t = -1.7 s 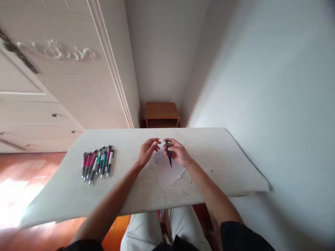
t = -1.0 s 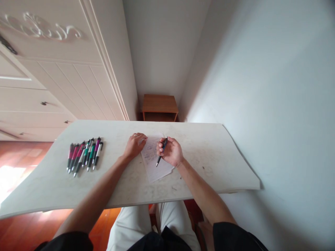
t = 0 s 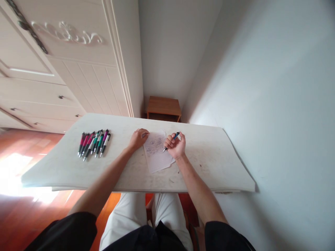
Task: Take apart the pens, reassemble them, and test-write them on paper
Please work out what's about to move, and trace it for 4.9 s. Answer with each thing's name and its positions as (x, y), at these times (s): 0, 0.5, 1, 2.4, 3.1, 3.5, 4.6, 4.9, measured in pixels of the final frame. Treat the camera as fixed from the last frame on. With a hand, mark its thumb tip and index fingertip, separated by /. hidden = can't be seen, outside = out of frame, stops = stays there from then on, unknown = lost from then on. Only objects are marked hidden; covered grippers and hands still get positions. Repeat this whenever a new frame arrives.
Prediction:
blue pen with black grip: (172, 142) (173, 143) (176, 143) (178, 140) (176, 148) (172, 152) stops
left hand: (147, 135)/(150, 135) (145, 133)/(147, 133) (144, 139)/(147, 137) (143, 138)/(146, 138) (149, 146)/(151, 142) stops
right hand: (180, 133)/(176, 139) (181, 134)/(177, 140) (184, 134)/(180, 140) (191, 131)/(182, 136) (169, 147)/(169, 144) (164, 154)/(164, 154) stops

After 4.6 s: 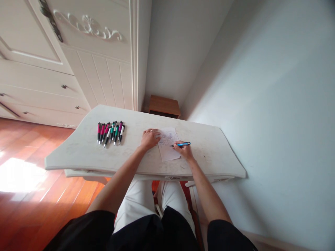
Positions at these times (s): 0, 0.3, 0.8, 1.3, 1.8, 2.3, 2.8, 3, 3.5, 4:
blue pen with black grip: (181, 144) (181, 144) (183, 143) (188, 142) (188, 143) (185, 144) (183, 145) (182, 147) (184, 144) (181, 138)
right hand: (175, 145)/(174, 145) (175, 145)/(173, 145) (177, 144)/(176, 145) (183, 142)/(181, 143) (183, 142)/(181, 143) (180, 143)/(178, 144) (177, 145)/(175, 145) (177, 145)/(175, 144) (178, 143)/(176, 143) (177, 139)/(175, 141)

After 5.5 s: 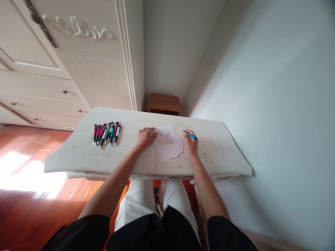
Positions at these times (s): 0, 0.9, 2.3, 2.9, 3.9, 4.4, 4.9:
blue pen with black grip: (191, 135) (189, 137) (194, 140) (195, 140) (205, 140) (208, 136) (207, 135)
right hand: (185, 133)/(184, 131) (192, 130)/(187, 135) (207, 133)/(195, 132) (207, 134)/(198, 131) (202, 136)/(207, 136) (203, 136)/(206, 134) (208, 136)/(208, 137)

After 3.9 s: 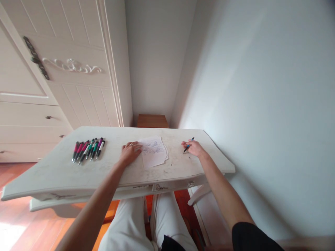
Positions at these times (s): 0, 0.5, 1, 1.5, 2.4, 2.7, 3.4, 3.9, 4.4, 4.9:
white pen with black grip: (100, 149) (100, 149) (100, 149) (100, 149) (100, 149) (101, 146) (123, 142) (147, 133) (145, 135) (150, 135)
left hand: (141, 149)/(142, 147) (141, 149)/(142, 146) (142, 149)/(142, 146) (140, 147)/(141, 144) (101, 149)/(100, 149) (102, 150)/(101, 150) (121, 143)/(122, 144) (146, 135)/(147, 135) (149, 136)/(147, 133) (149, 136)/(148, 134)
right hand: (185, 142)/(190, 141) (187, 143)/(190, 141) (191, 142)/(193, 144) (175, 144)/(173, 146) (169, 147)/(168, 148) (169, 147)/(168, 148) (169, 147)/(167, 149) (169, 145)/(167, 146) (154, 137)/(153, 140) (160, 133)/(159, 139)

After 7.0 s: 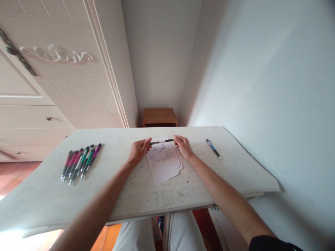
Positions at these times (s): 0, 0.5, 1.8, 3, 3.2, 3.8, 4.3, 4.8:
white pen with black grip: (162, 142) (162, 140) (158, 140) (152, 139) (155, 138) (161, 141) stops
left hand: (151, 139)/(151, 148) (153, 142)/(151, 144) (148, 138)/(147, 146) (144, 135)/(145, 137) (144, 135)/(146, 135) (152, 140)/(152, 136) (152, 141)/(152, 142) (153, 141)/(151, 132)
right hand: (174, 136)/(177, 145) (175, 135)/(177, 144) (175, 135)/(176, 143) (178, 140)/(173, 136) (173, 139)/(170, 136) (168, 142)/(168, 148) stops

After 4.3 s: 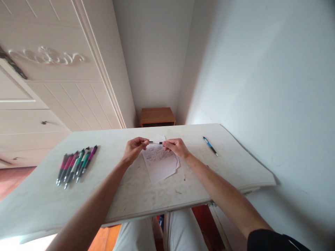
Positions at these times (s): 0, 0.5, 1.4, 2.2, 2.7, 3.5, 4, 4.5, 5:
left hand: (148, 141)/(148, 142) (149, 141)/(147, 132) (146, 139)/(146, 148) (146, 139)/(147, 145) (146, 139)/(146, 149) (152, 145)/(148, 137) (148, 141)/(148, 147) (148, 141)/(146, 149) (150, 144)/(149, 138)

